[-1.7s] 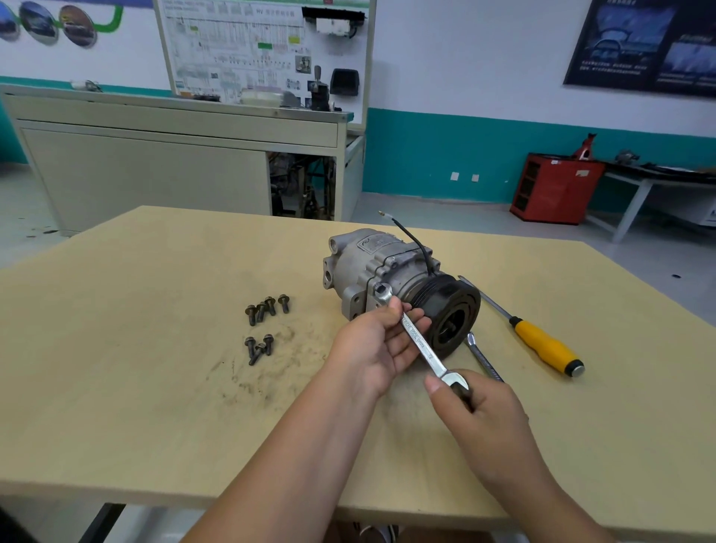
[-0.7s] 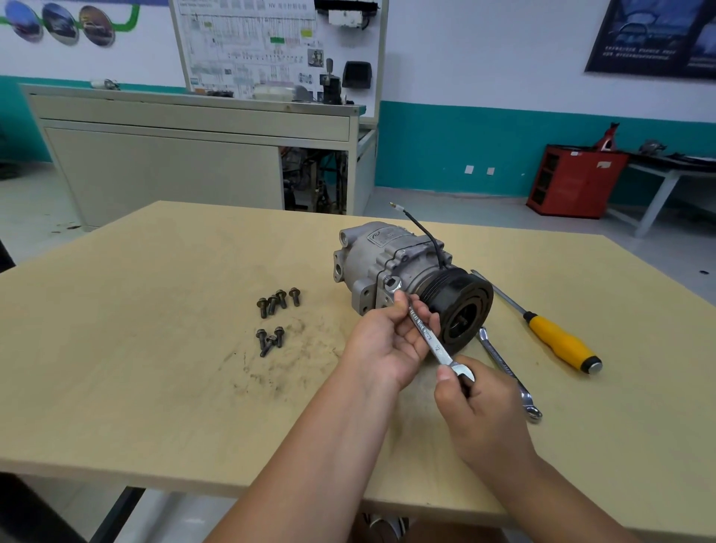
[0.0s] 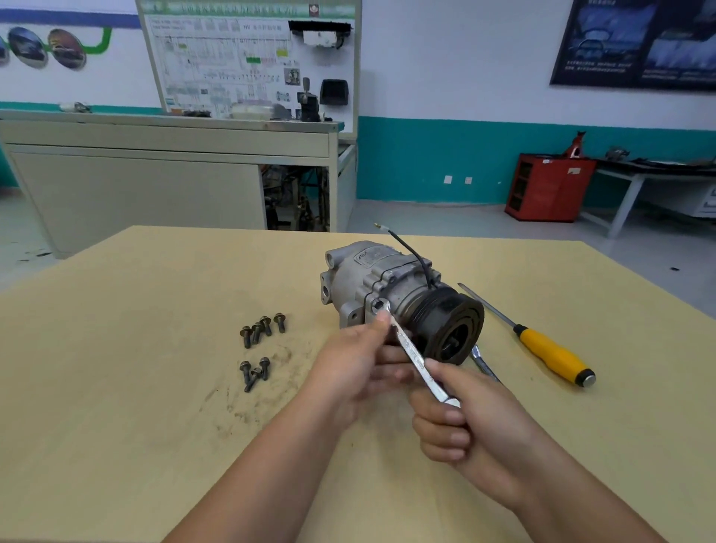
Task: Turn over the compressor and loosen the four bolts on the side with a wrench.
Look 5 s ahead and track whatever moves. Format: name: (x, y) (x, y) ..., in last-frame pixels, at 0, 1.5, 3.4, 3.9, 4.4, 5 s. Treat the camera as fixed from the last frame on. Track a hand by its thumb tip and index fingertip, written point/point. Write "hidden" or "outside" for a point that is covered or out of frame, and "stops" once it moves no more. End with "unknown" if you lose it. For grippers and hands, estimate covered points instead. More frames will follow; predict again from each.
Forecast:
grey metal compressor with black pulley: (397, 291) (386, 312) (392, 310) stops
silver open-end wrench: (418, 360) (487, 302) hidden hidden (442, 307) (461, 314)
left hand: (386, 309)/(406, 335) (366, 285)/(320, 274) (367, 254)/(355, 257) (370, 252)/(359, 255) (370, 252)/(364, 252) (374, 262)/(361, 258)
right hand: (417, 368)/(403, 385) (472, 295)/(441, 329) unknown

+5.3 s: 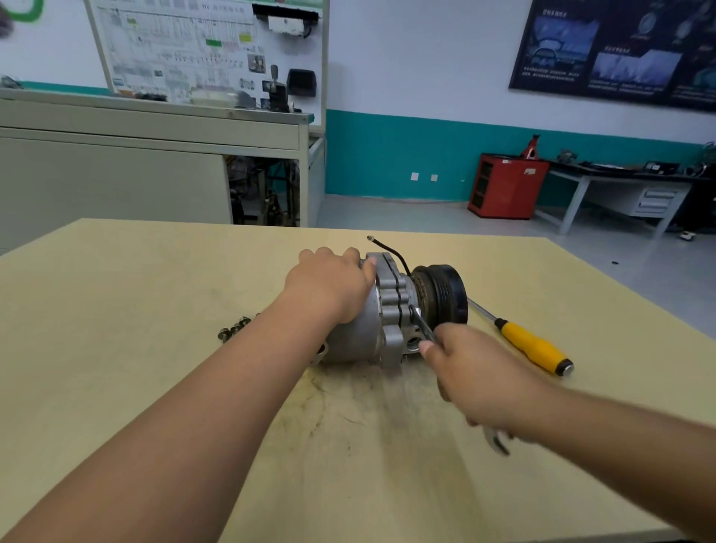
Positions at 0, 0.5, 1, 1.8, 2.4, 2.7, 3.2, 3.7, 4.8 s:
silver open-end wrench: (447, 360) (446, 368) (486, 366) (483, 290) (466, 288) (475, 321) (441, 366) (480, 323) (503, 367)
left hand: (354, 257)/(347, 242) (363, 252)/(343, 255) (363, 251)/(344, 253) (365, 255)/(346, 253) (365, 256)/(347, 253) (366, 255)/(347, 255) (365, 254)/(345, 253) (365, 254)/(345, 253) (366, 248)/(355, 252)
right hand: (416, 338)/(435, 365) (430, 348)/(430, 365) (449, 341)/(455, 366) (438, 305)/(459, 337) (429, 305)/(446, 337) (425, 323)/(443, 342) (417, 350)/(435, 372) (422, 314)/(441, 348) (466, 354)/(474, 383)

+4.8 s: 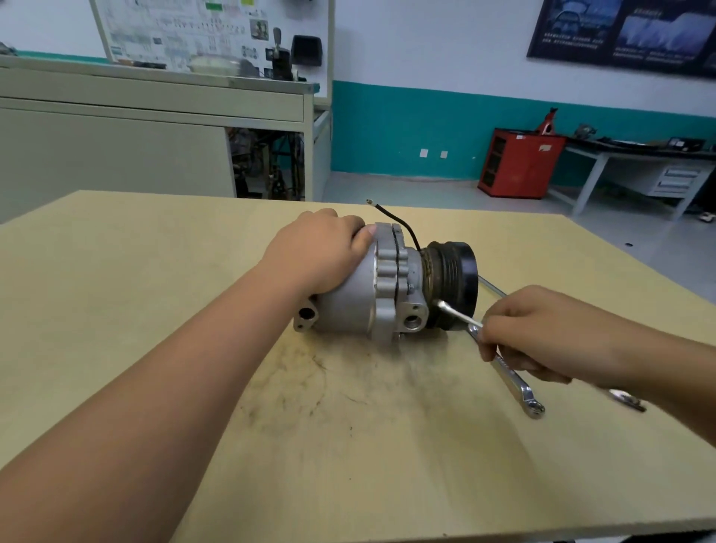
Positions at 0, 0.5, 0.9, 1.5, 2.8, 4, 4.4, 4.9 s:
grey metal compressor with black pulley: (386, 282) (377, 277) (375, 266) stops
silver open-end wrench: (520, 347) (480, 340) (436, 319) (435, 317) (427, 322) (409, 336) (412, 331) (414, 330)
left hand: (372, 219)/(361, 225) (362, 209)/(370, 211) (352, 249)/(367, 308) (415, 287)/(429, 313) (407, 299)/(422, 321) (390, 303)/(393, 334) (390, 302)/(390, 337) (394, 299)/(399, 335)
right hand: (479, 333)/(488, 364) (476, 337)/(459, 347) (432, 314)/(432, 330) (431, 312)/(438, 329) (421, 312)/(438, 331) (402, 327)/(405, 345) (406, 325)/(411, 342) (408, 327)/(411, 344)

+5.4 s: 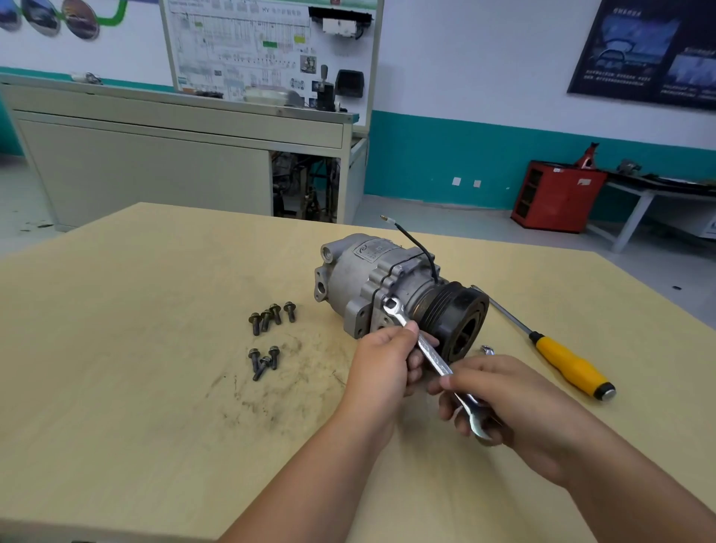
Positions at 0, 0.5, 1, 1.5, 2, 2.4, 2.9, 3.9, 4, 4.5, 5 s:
silver open-end wrench: (441, 366) (445, 363) (443, 362) (443, 365) (446, 360) (452, 360) (454, 360) (450, 351) (450, 351) (455, 354) (445, 356)
left hand: (413, 321)/(436, 347) (417, 319)/(430, 345) (427, 314)/(403, 352) (433, 314)/(400, 356) (431, 311)/(404, 357) (430, 313)/(419, 356) (434, 313)/(418, 356) (433, 309)/(422, 356) (433, 308)/(419, 357) (427, 313)/(427, 365) (422, 316)/(407, 355)
right hand: (434, 382)/(427, 398) (447, 383)/(454, 408) (446, 383)/(454, 403) (453, 383)/(443, 411) (459, 375)/(446, 397) (465, 371)/(451, 394) (472, 371)/(458, 389) (512, 391)/(474, 357) (518, 392)/(474, 358) (473, 364)/(453, 386) (454, 368)/(438, 402)

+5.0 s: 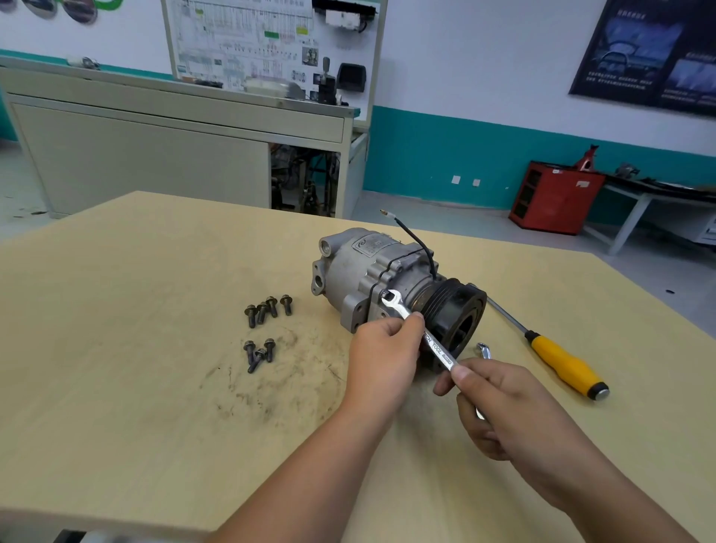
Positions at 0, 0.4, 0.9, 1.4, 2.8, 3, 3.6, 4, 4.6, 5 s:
silver open-end wrench: (441, 353) (439, 354) (443, 354) (445, 351) (461, 327) (455, 331) (440, 352) (453, 341) (460, 319) (457, 325)
left hand: (419, 312)/(403, 350) (429, 308)/(413, 361) (420, 308)/(418, 366) (417, 310)/(437, 360) (427, 298)/(435, 336) (429, 292)/(438, 335) (425, 321)/(450, 339) (442, 305)/(443, 358) (437, 300)/(457, 330) (424, 299)/(434, 331)
right hand: (449, 364)/(433, 398) (442, 368)/(441, 396) (446, 364)/(464, 371) (455, 358)/(460, 392) (467, 329)/(479, 349) (453, 349)/(480, 352) (442, 366)/(441, 381) (459, 346)/(467, 355) (507, 380)/(497, 351) (450, 316)/(468, 325)

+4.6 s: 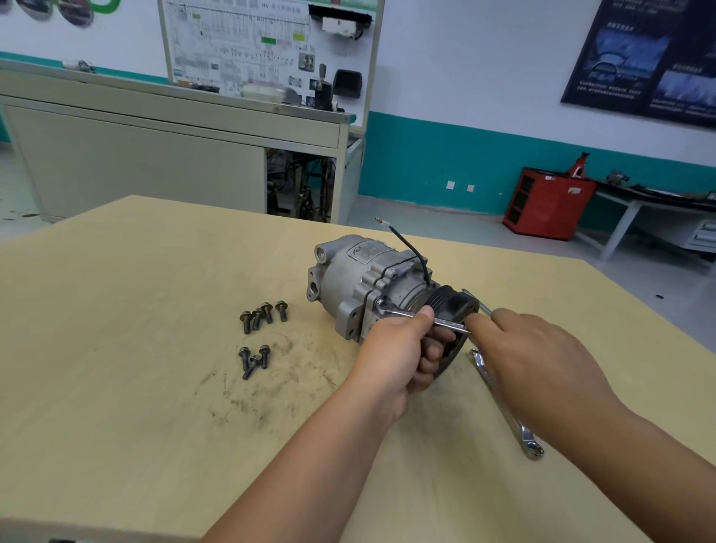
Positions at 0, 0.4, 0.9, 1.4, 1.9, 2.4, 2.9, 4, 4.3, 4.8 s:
silver open-end wrench: (453, 326) (450, 332) (447, 345) (440, 346) (437, 351) (439, 350) (450, 338) (440, 344) (446, 340) (435, 338)
left hand: (431, 307)/(450, 337) (417, 306)/(427, 338) (429, 316)/(433, 355) (420, 312)/(419, 347) (427, 308)/(414, 365) (419, 314)/(431, 362) (423, 310)/(430, 355) (413, 308)/(421, 355) (410, 310)/(423, 349) (408, 311)/(410, 335)
right hand: (499, 386)/(488, 358) (442, 324)/(461, 332) (455, 352)/(458, 373) (442, 343)/(445, 363) (439, 354)/(449, 354) (439, 360)/(455, 375) (454, 350)/(466, 362) (439, 360)/(454, 363) (444, 343)/(461, 364) (432, 335)/(449, 359)

